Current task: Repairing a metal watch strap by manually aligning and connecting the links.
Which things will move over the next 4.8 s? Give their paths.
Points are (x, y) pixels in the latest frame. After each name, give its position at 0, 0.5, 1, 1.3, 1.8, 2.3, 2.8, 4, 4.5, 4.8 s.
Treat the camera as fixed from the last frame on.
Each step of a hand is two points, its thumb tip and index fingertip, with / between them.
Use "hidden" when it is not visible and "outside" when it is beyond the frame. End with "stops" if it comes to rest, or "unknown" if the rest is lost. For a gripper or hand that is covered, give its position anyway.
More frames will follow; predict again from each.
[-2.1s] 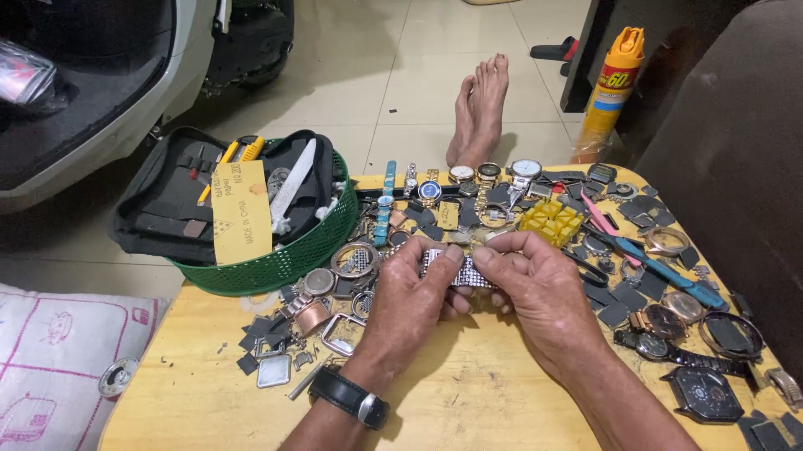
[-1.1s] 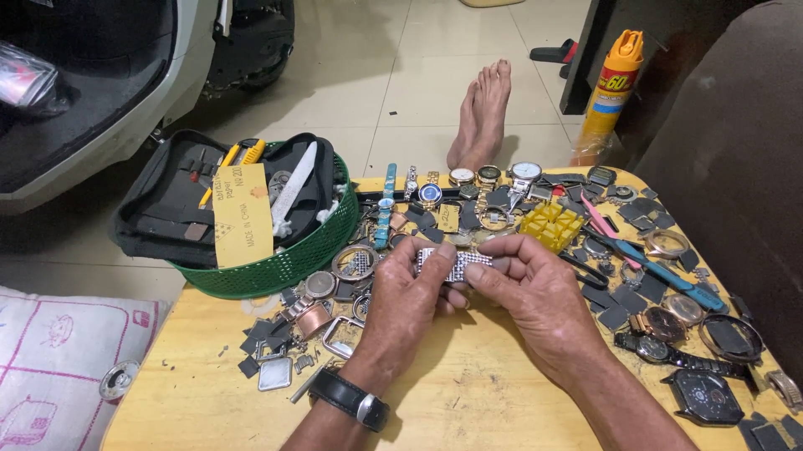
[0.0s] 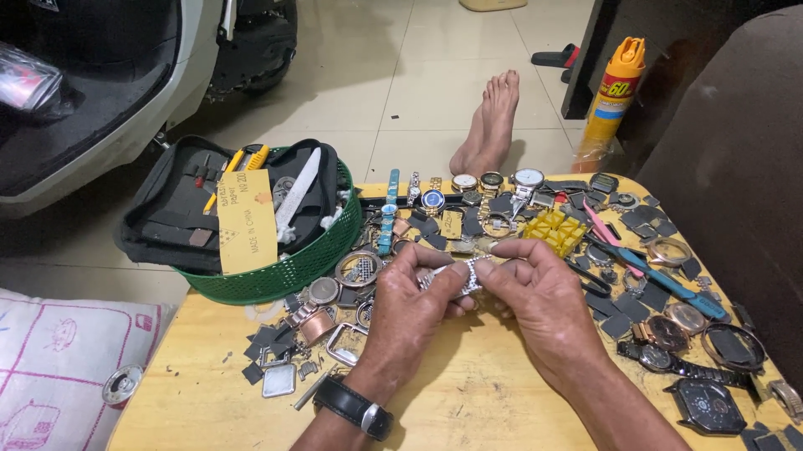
silver metal link watch strap: (459, 278) (462, 275) (466, 288) (468, 286) (474, 294) (468, 291) (465, 290) (469, 281) (461, 272) (466, 275)
left hand: (465, 277)/(453, 267) (457, 272)/(457, 266) (457, 272)/(461, 258) (456, 270)/(463, 259) (456, 276)/(466, 263) (449, 273)/(457, 263) (448, 272)/(455, 263) (453, 265)/(455, 251) (466, 278)/(455, 255) (470, 283)/(456, 253)
right hand: (489, 270)/(494, 251) (487, 273)/(494, 248) (482, 271)/(486, 249) (486, 271)/(485, 256) (484, 266)/(484, 262) (484, 275)/(482, 261) (484, 277)/(481, 263) (490, 267)/(494, 251) (494, 275)/(497, 246) (501, 265)/(494, 254)

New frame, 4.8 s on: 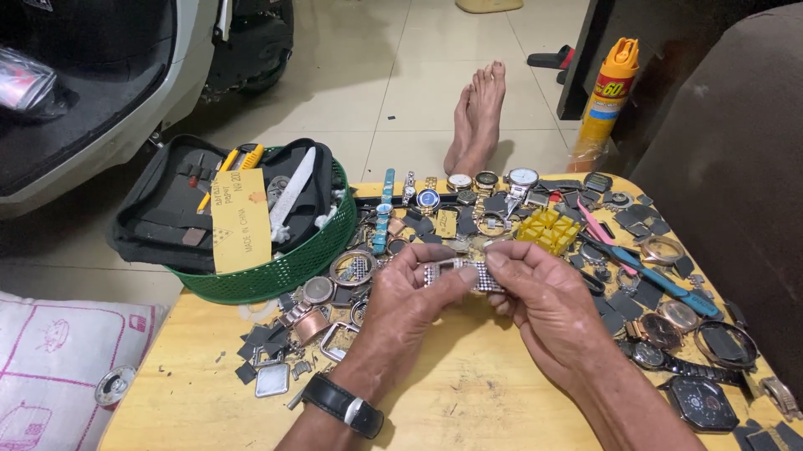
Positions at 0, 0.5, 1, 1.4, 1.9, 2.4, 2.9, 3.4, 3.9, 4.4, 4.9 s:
left hand: (466, 281)/(453, 252) (454, 265)/(455, 262) (456, 265)/(459, 269) (454, 264)/(457, 270) (459, 264)/(460, 269) (452, 261)/(450, 264) (455, 263)/(452, 268) (449, 258)/(449, 261) (445, 254)/(445, 260) (457, 262)/(462, 265) (449, 256)/(450, 265)
right hand: (498, 263)/(491, 253) (476, 277)/(484, 271) (485, 271)/(484, 256) (480, 274)/(475, 261) (484, 267)/(482, 258) (471, 284)/(475, 257) (475, 278)/(481, 251) (484, 269)/(490, 248) (477, 281)/(482, 247) (481, 272)/(477, 260) (468, 290)/(471, 252)

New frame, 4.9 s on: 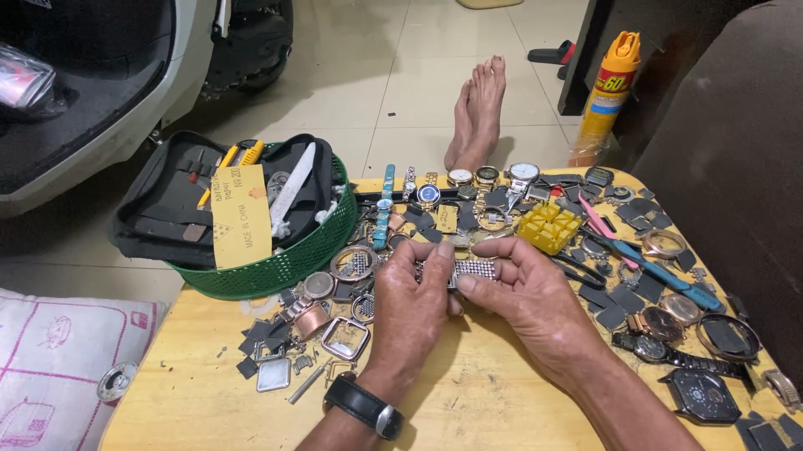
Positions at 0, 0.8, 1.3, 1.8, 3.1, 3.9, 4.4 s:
left hand: (450, 252)/(452, 262) (450, 253)/(455, 267) (444, 250)/(451, 264) (443, 248)/(448, 261) (463, 263)/(458, 265) (449, 255)/(451, 262) (450, 254)/(452, 261)
right hand: (469, 287)/(472, 248) (470, 285)/(474, 250) (487, 264)/(490, 251) (482, 274)/(484, 246) (479, 277)/(482, 253) (481, 271)/(485, 253) (484, 273)/(486, 245)

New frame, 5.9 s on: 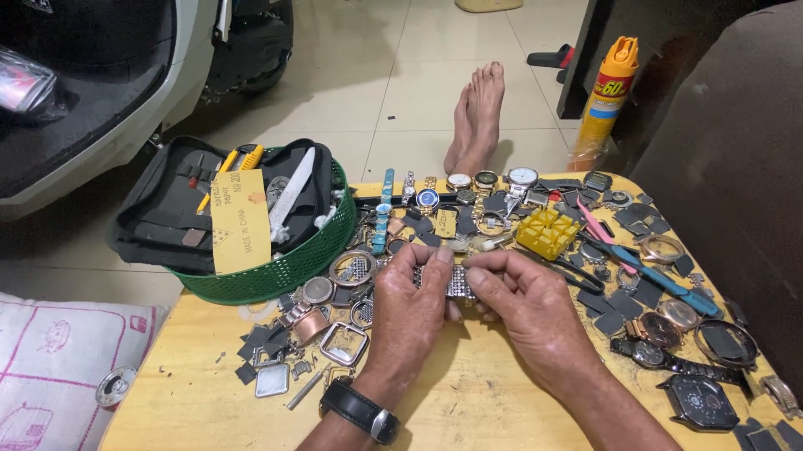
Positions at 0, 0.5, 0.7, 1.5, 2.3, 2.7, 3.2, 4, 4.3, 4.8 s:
left hand: (451, 258)/(453, 267) (465, 266)/(464, 265) (460, 272)/(454, 257) (455, 265)/(458, 261) (454, 267)/(461, 265) (451, 264)/(457, 261) (451, 260)/(451, 253) (448, 258)/(452, 256) (441, 257)/(450, 259) (459, 266)/(466, 265)
right hand: (475, 280)/(465, 269) (491, 265)/(490, 260) (483, 278)/(484, 253) (492, 263)/(493, 252) (486, 272)/(485, 255) (477, 281)/(477, 266) (482, 269)/(483, 253) (480, 278)/(481, 252) (479, 276)/(486, 250) (476, 274)/(478, 258)

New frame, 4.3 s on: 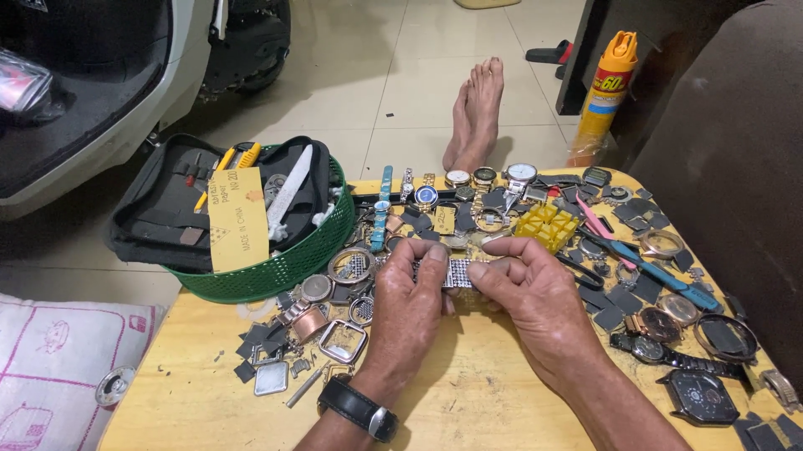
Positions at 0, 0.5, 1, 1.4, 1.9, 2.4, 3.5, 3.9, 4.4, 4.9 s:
silver metal link watch strap: (455, 273) (468, 289) (468, 286) (456, 269) (461, 276) (458, 273) (458, 277) (455, 274) (456, 276) (462, 272)
left hand: (440, 255)/(450, 256) (459, 264)/(466, 263) (453, 261)/(464, 263) (443, 254)/(447, 253) (453, 256)/(456, 256) (452, 254)/(455, 255) (453, 258)/(458, 263) (444, 256)/(450, 256) (453, 257)/(456, 259) (459, 257)/(462, 262)

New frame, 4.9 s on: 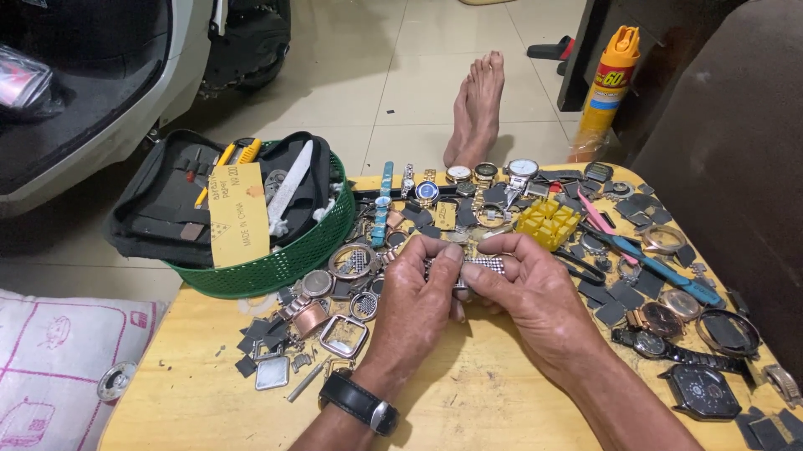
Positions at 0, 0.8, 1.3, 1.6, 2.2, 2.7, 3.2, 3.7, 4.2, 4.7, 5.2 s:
left hand: (459, 254)/(462, 259) (458, 258)/(463, 264) (450, 256)/(457, 262) (452, 255)/(455, 261) (451, 252)/(452, 259) (457, 257)/(456, 256) (464, 264)/(458, 244) (454, 261)/(457, 243) (456, 266)/(458, 248) (443, 258)/(449, 246) (454, 257)/(455, 248)
right hand: (474, 274)/(478, 242) (485, 264)/(484, 249) (490, 263)/(489, 250) (495, 254)/(494, 248) (477, 272)/(480, 243) (479, 270)/(485, 241) (492, 262)/(502, 235) (483, 262)/(493, 239) (488, 257)/(490, 251) (482, 260)/(475, 257) (480, 266)/(482, 254)

